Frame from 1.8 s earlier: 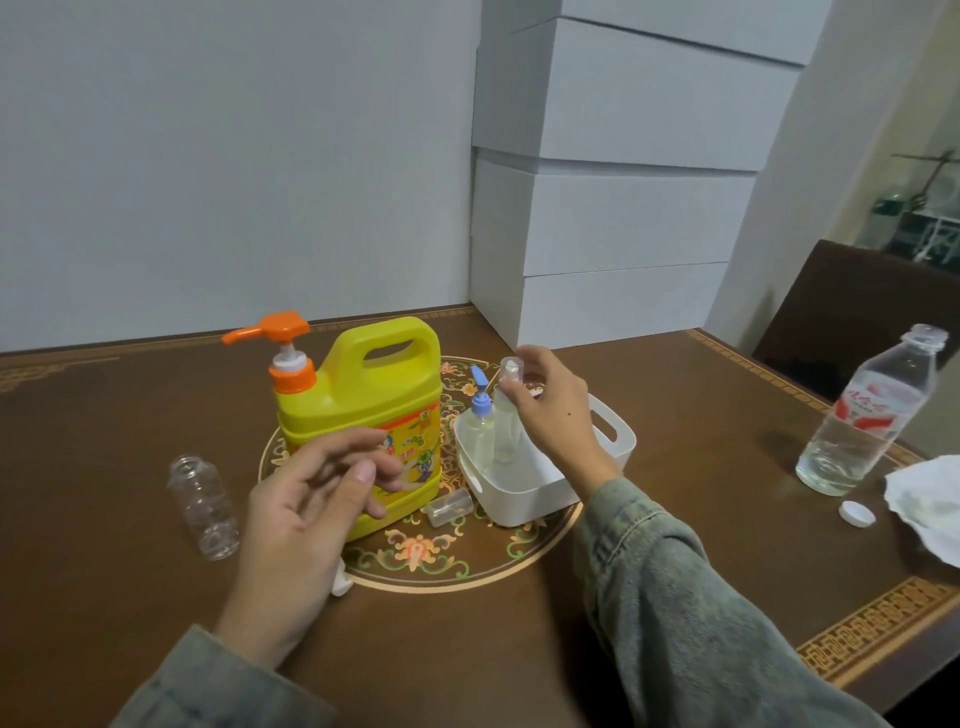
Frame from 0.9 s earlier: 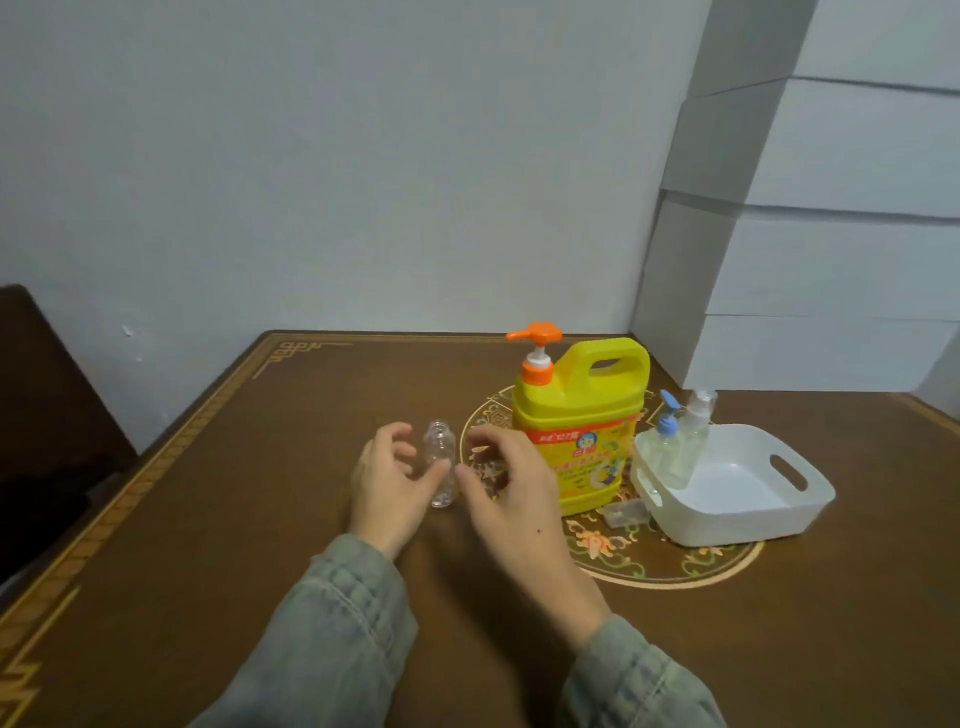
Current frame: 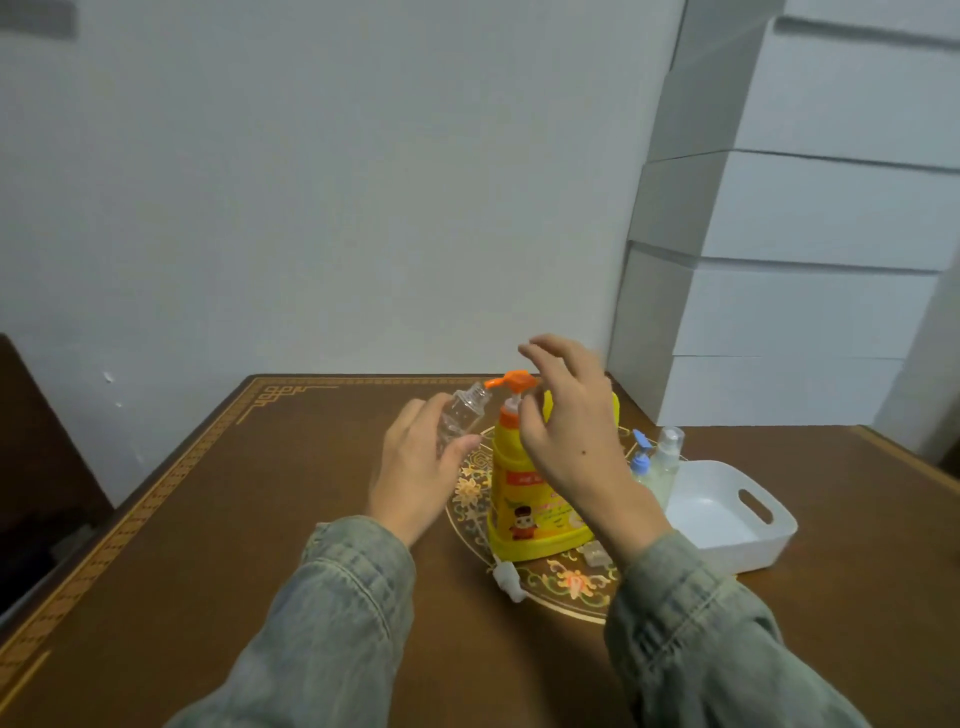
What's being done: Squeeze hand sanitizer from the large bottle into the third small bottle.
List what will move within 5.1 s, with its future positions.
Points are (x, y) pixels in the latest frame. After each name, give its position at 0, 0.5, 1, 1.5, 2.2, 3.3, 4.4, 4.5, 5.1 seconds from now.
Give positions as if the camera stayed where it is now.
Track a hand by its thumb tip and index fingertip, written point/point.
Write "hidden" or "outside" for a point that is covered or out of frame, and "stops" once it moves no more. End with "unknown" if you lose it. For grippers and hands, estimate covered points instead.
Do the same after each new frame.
left hand: (475, 432)/(453, 391) (486, 419)/(462, 381) (479, 413)/(462, 387) (479, 415)/(464, 388) (482, 434)/(465, 408) (482, 421)/(463, 395) (483, 432)/(465, 410) (483, 423)/(467, 405) (483, 424)/(468, 403)
right hand: (534, 393)/(523, 349) (529, 399)/(513, 382) (523, 401)/(517, 393) (521, 399)/(519, 392) (524, 423)/(510, 406) (517, 403)/(517, 394) (519, 415)/(509, 407) (520, 407)/(513, 397) (519, 408)/(513, 400)

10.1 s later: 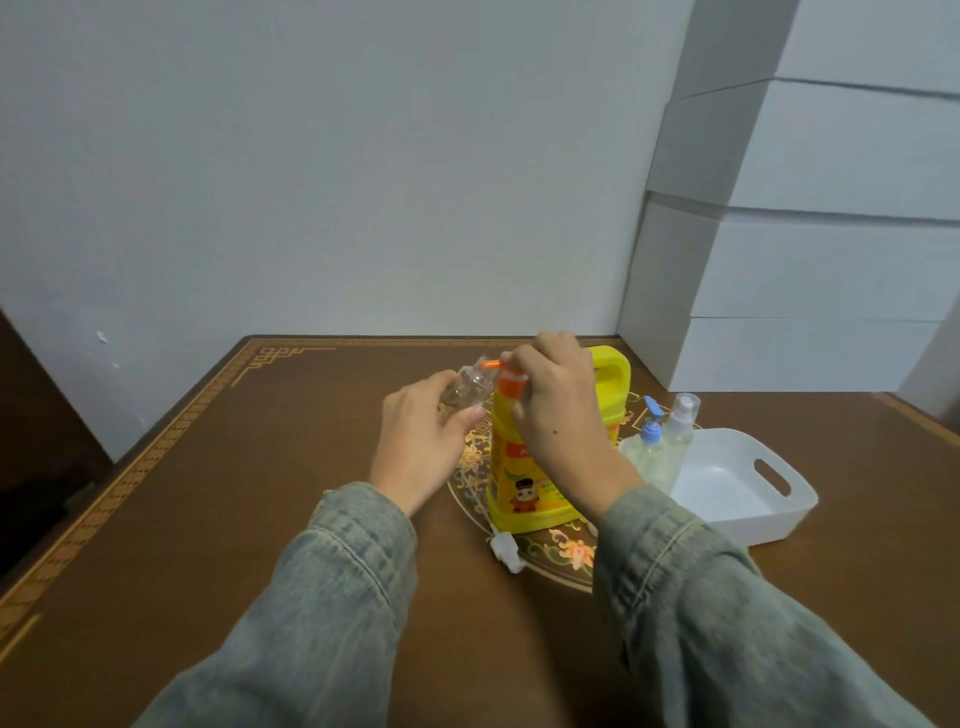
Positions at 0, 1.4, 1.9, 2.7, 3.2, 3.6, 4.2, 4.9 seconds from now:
small clear plastic bottle: (463, 392) (462, 391) (470, 388) (473, 401) (470, 408) (471, 415) (445, 496) (437, 538)
left hand: (481, 404)/(463, 376) (482, 400)/(461, 375) (491, 398)/(478, 374) (488, 403)/(487, 376) (484, 409)/(483, 386) (487, 416)/(484, 394) (461, 500)/(458, 459) (457, 547)/(444, 502)
right hand: (519, 374)/(511, 373) (526, 383)/(509, 369) (529, 370)/(508, 336) (526, 371)/(511, 336) (531, 370)/(518, 337) (542, 403)/(519, 356) (543, 502)/(521, 468) (495, 556)/(506, 539)

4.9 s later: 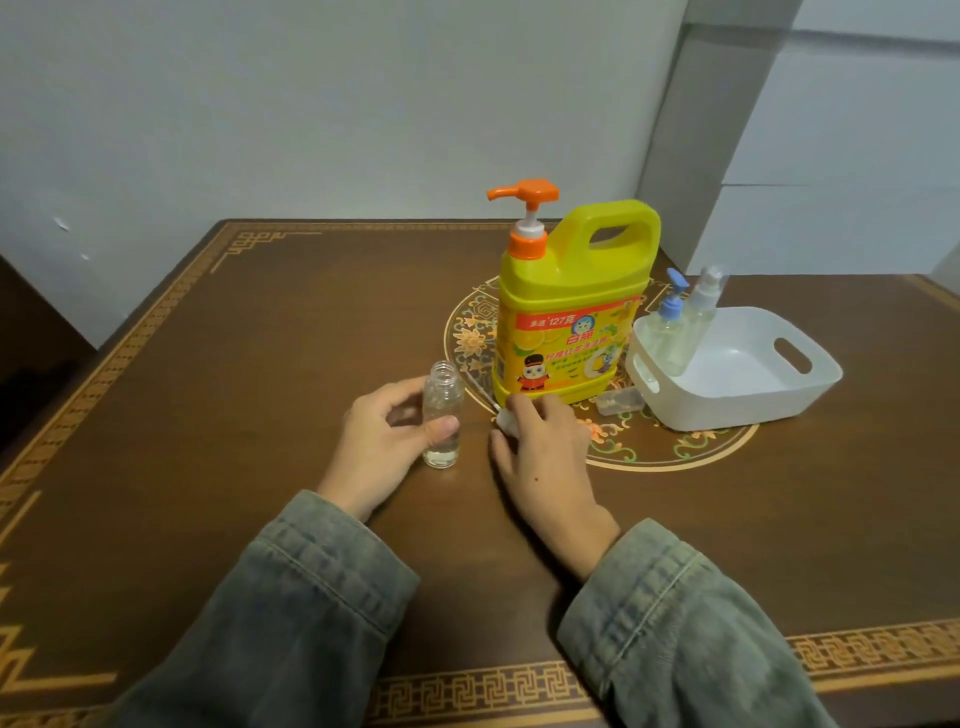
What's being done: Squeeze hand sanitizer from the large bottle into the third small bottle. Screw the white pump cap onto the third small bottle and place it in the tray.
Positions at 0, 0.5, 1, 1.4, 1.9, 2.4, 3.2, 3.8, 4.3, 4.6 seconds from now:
small clear plastic bottle: (441, 414) (428, 413) (439, 422) (443, 433) (460, 435) (465, 439) (471, 443) (478, 444) stops
white pump cap with tube: (507, 422) (522, 375) (538, 332) (571, 280) (517, 318) (483, 371) (487, 374) (491, 376) (496, 372) (491, 379)
left hand: (462, 421)/(446, 379) (449, 422)/(439, 374) (455, 430)/(450, 383) (461, 443)/(459, 394) (480, 445)/(482, 398) (487, 445)/(488, 392) (489, 450)/(489, 402) (497, 448)/(493, 404) (493, 452)/(496, 422) (490, 449)/(495, 412)
right hand: (500, 434)/(512, 418) (515, 386)/(516, 355) (528, 340)/(541, 307) (570, 303)/(605, 262) (520, 335)/(544, 294) (493, 380)/(499, 340) (481, 384)/(517, 302) (511, 382)/(507, 323) (516, 375)/(515, 321) (507, 386)/(506, 332)

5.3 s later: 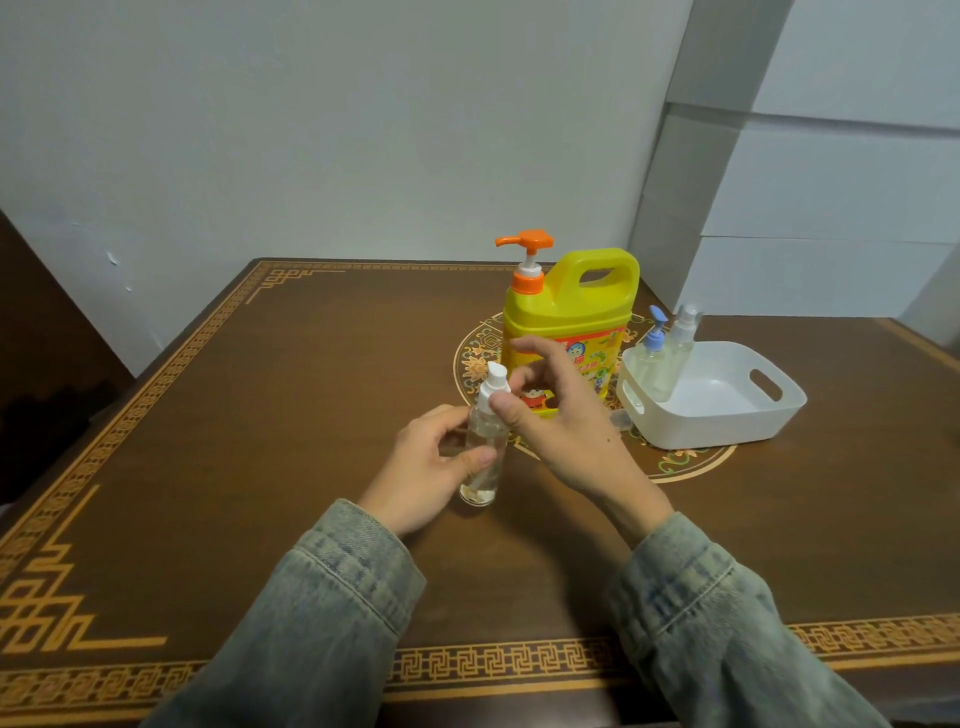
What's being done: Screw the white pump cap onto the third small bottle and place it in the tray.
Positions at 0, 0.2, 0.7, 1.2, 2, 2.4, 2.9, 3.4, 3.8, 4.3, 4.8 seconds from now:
small clear plastic bottle: (483, 449) (484, 450) (486, 455) (482, 457) (484, 459) (487, 459) (486, 461) (487, 456) (492, 465) stops
white pump cap with tube: (494, 386) (494, 390) (498, 389) (496, 396) (505, 397) (502, 403) (500, 404) (501, 397) (503, 406) stops
left hand: (494, 452)/(500, 423) (495, 450)/(500, 421) (497, 455)/(504, 428) (496, 457)/(502, 428) (498, 458)/(504, 432) (496, 459)/(505, 430) (498, 460)/(507, 429) (498, 455)/(504, 424) (501, 463)/(510, 438) (505, 463)/(512, 443) (502, 461)/(513, 432)
right hand: (489, 398)/(508, 344) (501, 400)/(503, 348) (484, 408)/(506, 347) (499, 407)/(505, 351) (494, 406)/(504, 349) (502, 419)/(507, 386) (510, 407)/(502, 378) (513, 404)/(502, 370) (511, 414)/(505, 379) stops

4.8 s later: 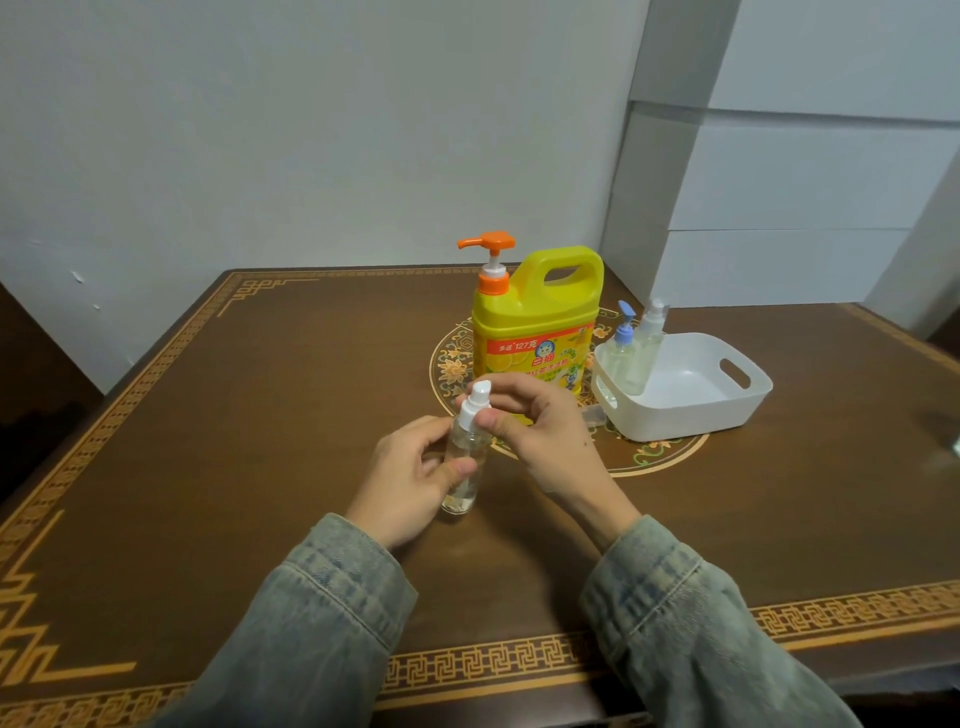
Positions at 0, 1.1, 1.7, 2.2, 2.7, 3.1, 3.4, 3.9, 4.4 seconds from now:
small clear plastic bottle: (465, 462) (516, 437) (497, 454) (498, 449) (534, 433) (675, 367) (706, 329) (678, 344) (677, 343)
white pump cap with tube: (474, 405) (519, 386) (512, 394) (504, 388) (535, 375) (689, 305) (726, 276) (688, 307) (689, 306)
clear plastic overcap: (594, 416) hidden (546, 338) (510, 376) (542, 365) (697, 296) (732, 268) (690, 302) (693, 300)
left hand: (473, 462)/(483, 433) (525, 441)/(523, 408) (524, 458)/(504, 416) (509, 444)/(511, 414) (538, 433)/(540, 404) (619, 379)/(616, 344) (638, 343)/(644, 311) (634, 351)/(639, 323) (632, 354)/(637, 328)
right hand: (477, 417)/(472, 385) (581, 426)/(573, 413) (545, 344)/(551, 308) (508, 384)/(507, 350) (539, 373)/(536, 343) (687, 306)/(695, 278) (727, 273)/(733, 248) (690, 305)/(690, 289) (690, 304)/(692, 284)

